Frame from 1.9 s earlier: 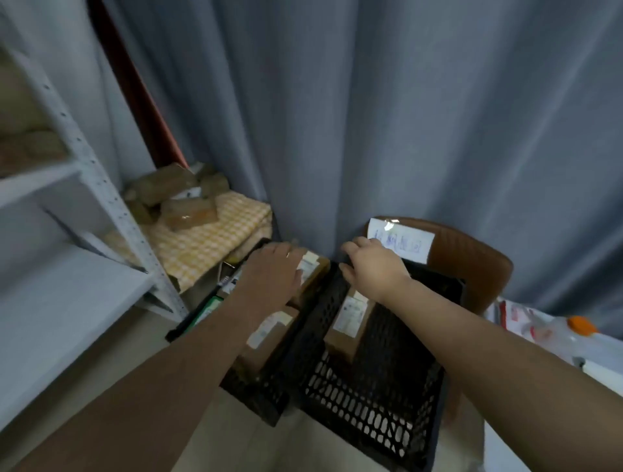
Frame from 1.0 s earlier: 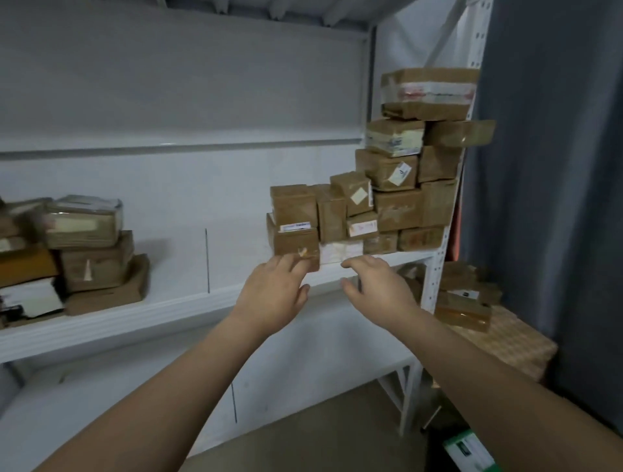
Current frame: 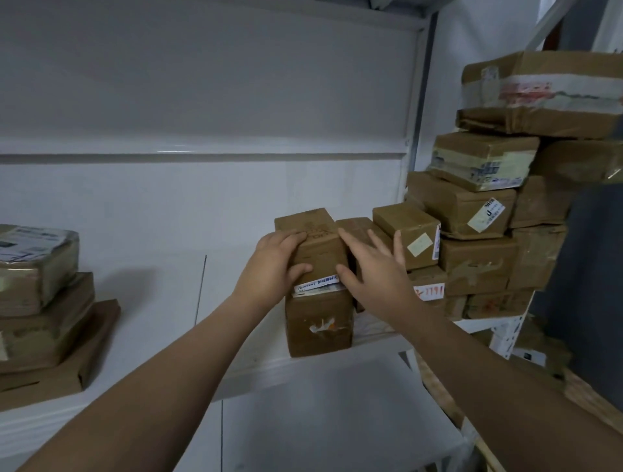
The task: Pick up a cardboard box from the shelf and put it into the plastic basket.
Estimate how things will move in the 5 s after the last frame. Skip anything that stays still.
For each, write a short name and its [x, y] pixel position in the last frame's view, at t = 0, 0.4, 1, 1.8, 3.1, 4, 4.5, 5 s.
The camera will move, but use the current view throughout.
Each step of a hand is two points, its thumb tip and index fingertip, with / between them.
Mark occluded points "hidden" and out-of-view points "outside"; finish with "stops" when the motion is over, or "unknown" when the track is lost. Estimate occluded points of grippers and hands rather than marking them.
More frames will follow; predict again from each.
cardboard box with blue-marked label 2-1-5: [313, 248] [267, 217] [228, 224] [250, 251] outside hidden hidden hidden
left hand: [310, 263]/[303, 229] [260, 257]/[247, 230] [246, 228]/[204, 200] [221, 252]/[212, 224] outside unknown
right hand: [337, 258]/[340, 222] [294, 221]/[306, 206] [237, 268]/[238, 218] [273, 270]/[287, 230] unknown

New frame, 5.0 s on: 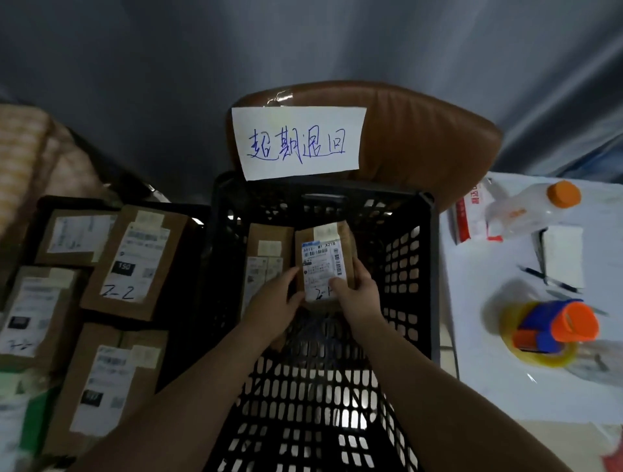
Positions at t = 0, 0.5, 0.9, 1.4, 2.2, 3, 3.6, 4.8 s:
cardboard box with blue-marked label 2-1-5: [324, 265] [315, 256] stops
left hand: [305, 291]/[303, 261] [274, 275]/[277, 245] [275, 277]/[278, 247] [269, 286]/[275, 257] unknown
right hand: [328, 280]/[346, 256] [328, 276]/[338, 256] [309, 270]/[331, 262] [316, 276]/[334, 253] unknown

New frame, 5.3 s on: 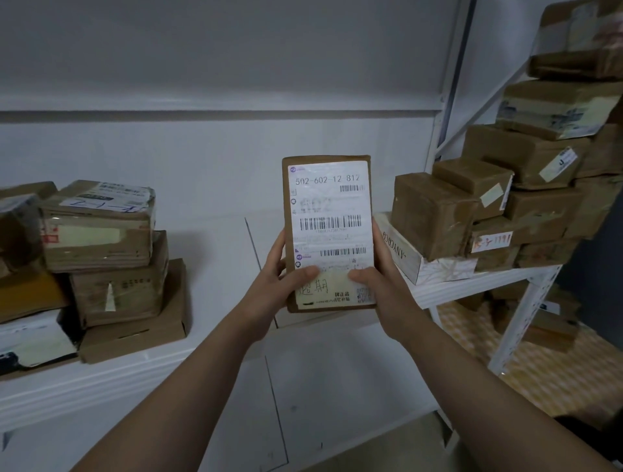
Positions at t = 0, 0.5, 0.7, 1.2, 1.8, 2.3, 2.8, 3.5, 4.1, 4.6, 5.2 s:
cardboard box with large white label 502-602: [329, 234] [365, 271] [422, 320] outside hidden hidden hidden outside outside outside outside
left hand: [321, 271]/[301, 229] [336, 300]/[323, 259] [383, 354]/[372, 300] outside unknown
right hand: [348, 276]/[361, 218] [380, 321]/[396, 270] [439, 378]/[457, 322] outside unknown

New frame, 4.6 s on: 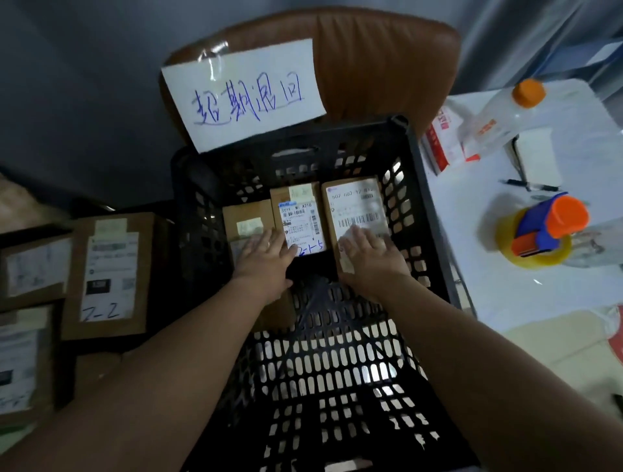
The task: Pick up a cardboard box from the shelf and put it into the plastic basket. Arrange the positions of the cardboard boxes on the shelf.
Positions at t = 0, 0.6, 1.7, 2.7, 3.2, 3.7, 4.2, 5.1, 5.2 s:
left hand: [292, 275]/[295, 236] [345, 402]/[291, 287] unknown
right hand: [337, 267]/[345, 229] [461, 298]/[436, 179] unknown

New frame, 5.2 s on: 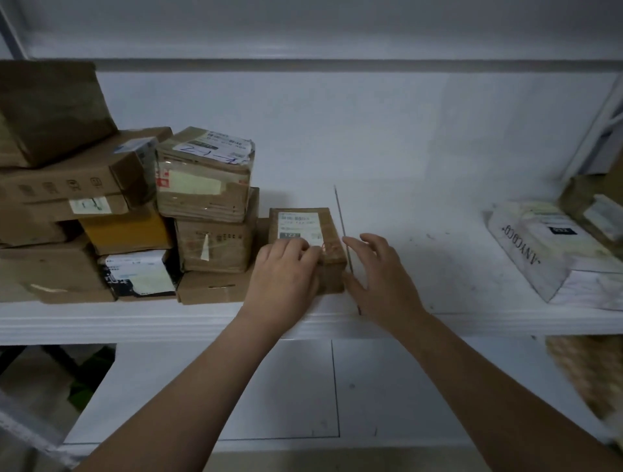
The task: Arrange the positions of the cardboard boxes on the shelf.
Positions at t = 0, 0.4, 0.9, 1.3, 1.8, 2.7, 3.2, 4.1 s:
flat cardboard box with red 4-1-6 marking: [307, 243] [325, 255] stops
small cardboard box with diamond-shaped sticker: outside outside outside outside outside [507, 187] [316, 203] [282, 202]
left hand: [310, 276]/[312, 258] [429, 268]/[434, 247] outside outside outside [568, 213]/[515, 173] [319, 232]/[323, 207] [318, 245]/[327, 220]
right hand: [346, 270]/[345, 236] [505, 262]/[502, 241] outside outside outside [616, 218]/outside [357, 235]/[352, 197] [368, 242]/[367, 208]

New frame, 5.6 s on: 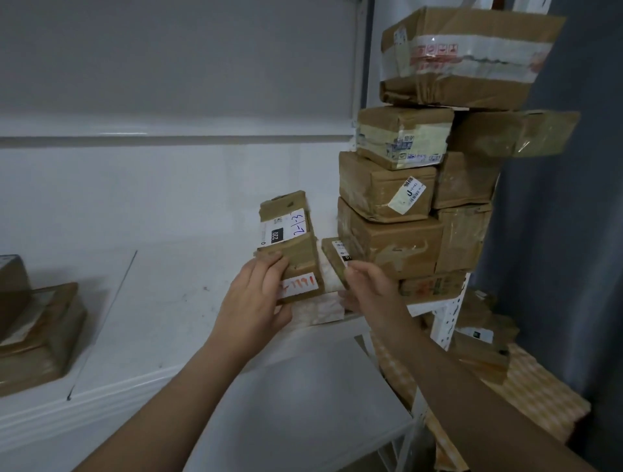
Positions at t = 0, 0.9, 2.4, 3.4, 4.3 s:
long narrow cardboard box marked 2-1-3: [289, 247] [150, 260] [85, 319] [71, 313] [98, 325]
left hand: [286, 307]/[282, 260] [98, 315]/[34, 274] [9, 373]/[11, 355] [93, 350]/[103, 331] [292, 305]/[286, 290]
right hand: [345, 269]/[344, 262] [181, 285]/[192, 254] [108, 318]/[123, 299] [145, 333]/[150, 318] [324, 301]/[322, 295]

